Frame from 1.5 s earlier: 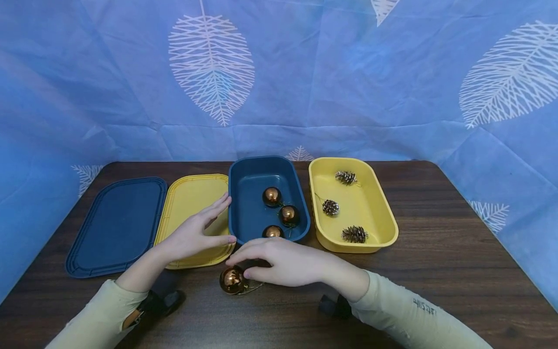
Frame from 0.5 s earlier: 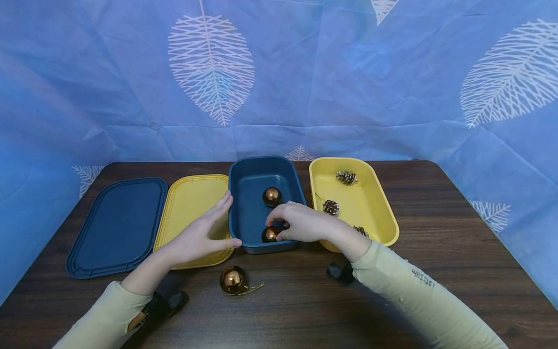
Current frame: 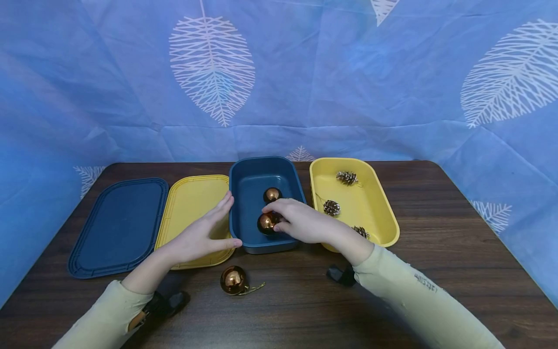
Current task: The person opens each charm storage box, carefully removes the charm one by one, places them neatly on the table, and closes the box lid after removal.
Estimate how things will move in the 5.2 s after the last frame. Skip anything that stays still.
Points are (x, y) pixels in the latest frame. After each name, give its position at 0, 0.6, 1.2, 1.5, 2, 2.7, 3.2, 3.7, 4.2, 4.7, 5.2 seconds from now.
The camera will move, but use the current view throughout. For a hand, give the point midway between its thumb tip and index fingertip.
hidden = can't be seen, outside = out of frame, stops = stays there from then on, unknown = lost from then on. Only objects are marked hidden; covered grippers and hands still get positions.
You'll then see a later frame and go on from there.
shiny copper ball ornament: (269, 224) (265, 267) (266, 275) stops
right hand: (274, 222) (274, 265) (276, 273) (276, 272) (275, 274) (275, 275) (282, 271) (289, 220) (287, 208) (289, 212) (286, 215)

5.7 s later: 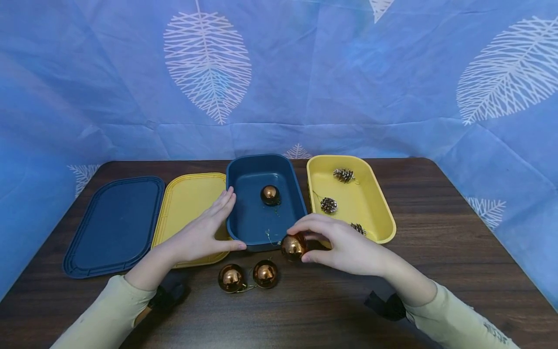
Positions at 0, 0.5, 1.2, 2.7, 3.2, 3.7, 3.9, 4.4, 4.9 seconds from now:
shiny copper ball ornament: (294, 247) (297, 267) (296, 268) (297, 264) (299, 259) stops
right hand: (301, 248) (306, 269) (304, 267) (300, 264) (293, 204) (275, 182) (272, 184) (266, 185) (272, 192)

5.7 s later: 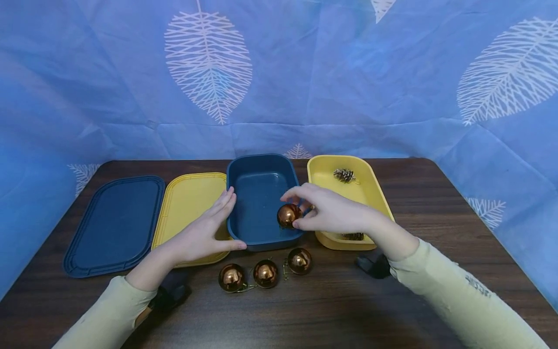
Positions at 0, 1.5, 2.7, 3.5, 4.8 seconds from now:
shiny copper ball ornament: (289, 216) (330, 265) (333, 264) (329, 258) (329, 258)
frosted pine cone ornament: (353, 236) (353, 236) (353, 236) (353, 236) (354, 219)
right hand: (293, 214) (337, 263) (340, 263) (356, 245) (355, 222)

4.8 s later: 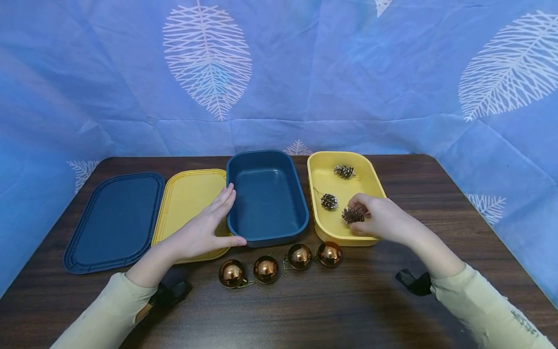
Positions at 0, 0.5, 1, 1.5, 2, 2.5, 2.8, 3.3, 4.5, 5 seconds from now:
frosted pine cone ornament: (354, 215) (309, 239) (253, 299) (247, 309) stops
frosted pine cone ornament: (329, 202) (329, 202) (329, 202) (329, 202) (329, 202) (329, 202) (329, 202) (329, 202) (323, 199) (299, 276)
right hand: (355, 218) (312, 241) (258, 304) (252, 315) (253, 316) (261, 300) (302, 232) (339, 200) (334, 205) (309, 280)

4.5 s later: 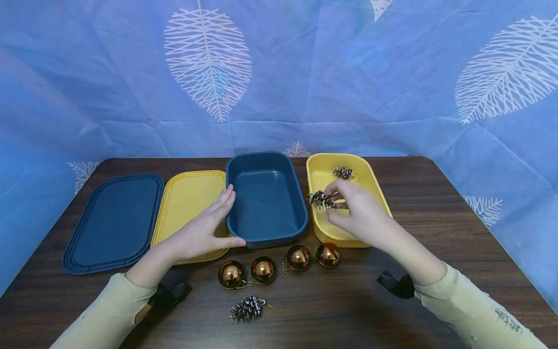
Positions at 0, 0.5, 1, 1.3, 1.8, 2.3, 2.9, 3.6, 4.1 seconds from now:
frosted pine cone ornament: (322, 200) (298, 276) (290, 301) stops
right hand: (333, 206) (309, 280) (301, 304) (300, 307) (301, 307) (301, 306) (341, 221) (357, 160) (350, 169)

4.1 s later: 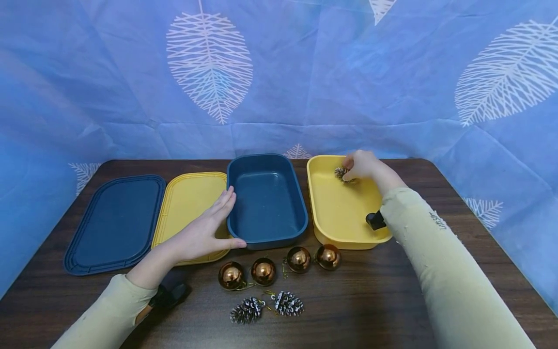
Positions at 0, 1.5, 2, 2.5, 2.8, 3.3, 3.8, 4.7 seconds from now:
frosted pine cone ornament: (343, 174) (332, 181) (329, 227) (318, 285) (316, 292) stops
right hand: (350, 171) (336, 183) (330, 228) (320, 288) (317, 297) (314, 297) (314, 290) (239, 234)

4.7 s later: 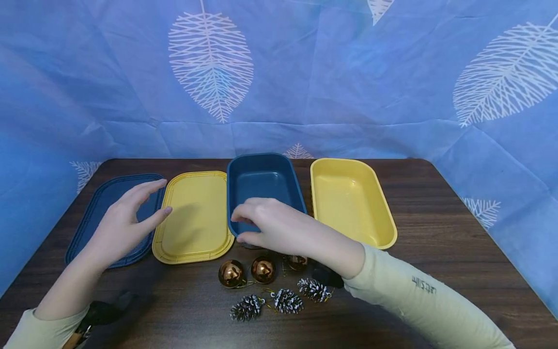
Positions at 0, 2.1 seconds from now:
left hand: (175, 194) (74, 238)
right hand: (240, 231) (134, 259)

